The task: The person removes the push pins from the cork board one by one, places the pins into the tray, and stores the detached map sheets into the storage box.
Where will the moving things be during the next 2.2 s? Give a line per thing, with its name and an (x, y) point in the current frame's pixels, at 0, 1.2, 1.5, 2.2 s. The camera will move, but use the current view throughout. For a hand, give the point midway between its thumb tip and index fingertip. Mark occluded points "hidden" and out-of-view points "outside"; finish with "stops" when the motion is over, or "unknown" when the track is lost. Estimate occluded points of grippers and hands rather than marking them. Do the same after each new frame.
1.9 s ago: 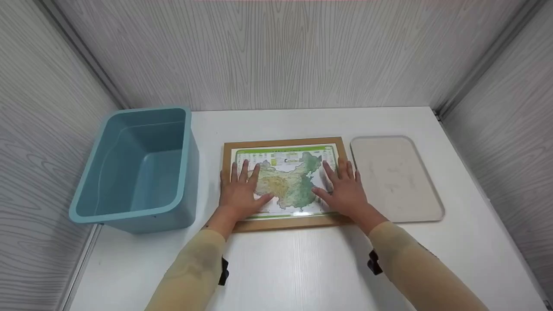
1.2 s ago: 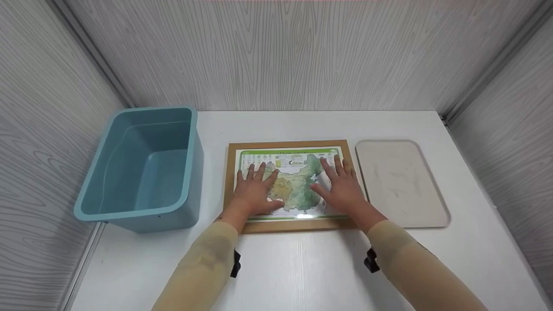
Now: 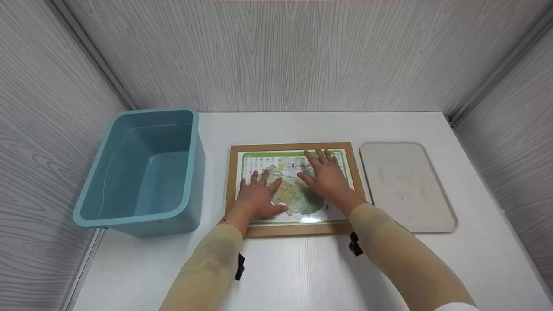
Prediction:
right hand: (298, 158) (288, 155) (287, 158) (288, 160)

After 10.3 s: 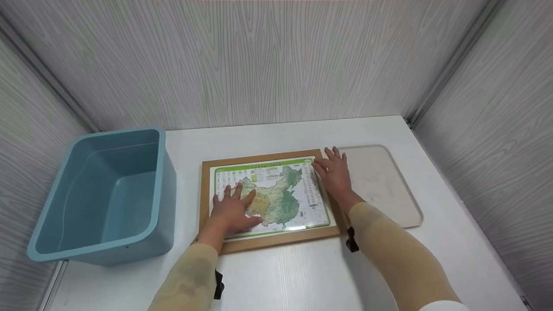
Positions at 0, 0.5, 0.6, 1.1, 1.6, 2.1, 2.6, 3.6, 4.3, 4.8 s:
small dark push pin: (313, 162) (334, 163) (339, 163) (348, 165) (350, 166) hidden hidden hidden hidden (355, 169)
right hand: (310, 158) (331, 159) (336, 160) (346, 161) (348, 162) (349, 164) (351, 164) (349, 163) (328, 164) (314, 167)

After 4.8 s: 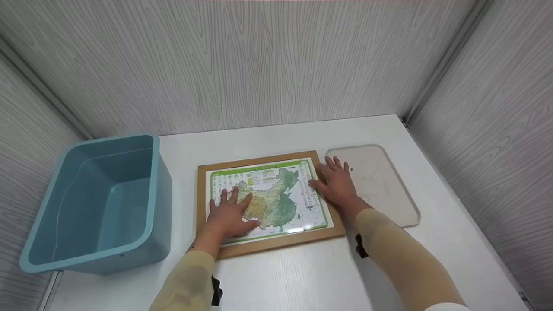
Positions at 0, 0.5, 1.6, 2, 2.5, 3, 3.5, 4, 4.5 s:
right hand: (310, 168) (299, 170) (295, 172) (294, 172) (293, 169) (293, 168) (295, 164) (304, 159) (307, 159)

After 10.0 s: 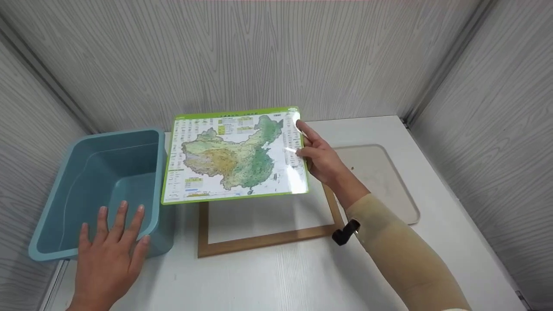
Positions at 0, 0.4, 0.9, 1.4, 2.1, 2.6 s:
left hand: (143, 217) (153, 208) (170, 202) unknown

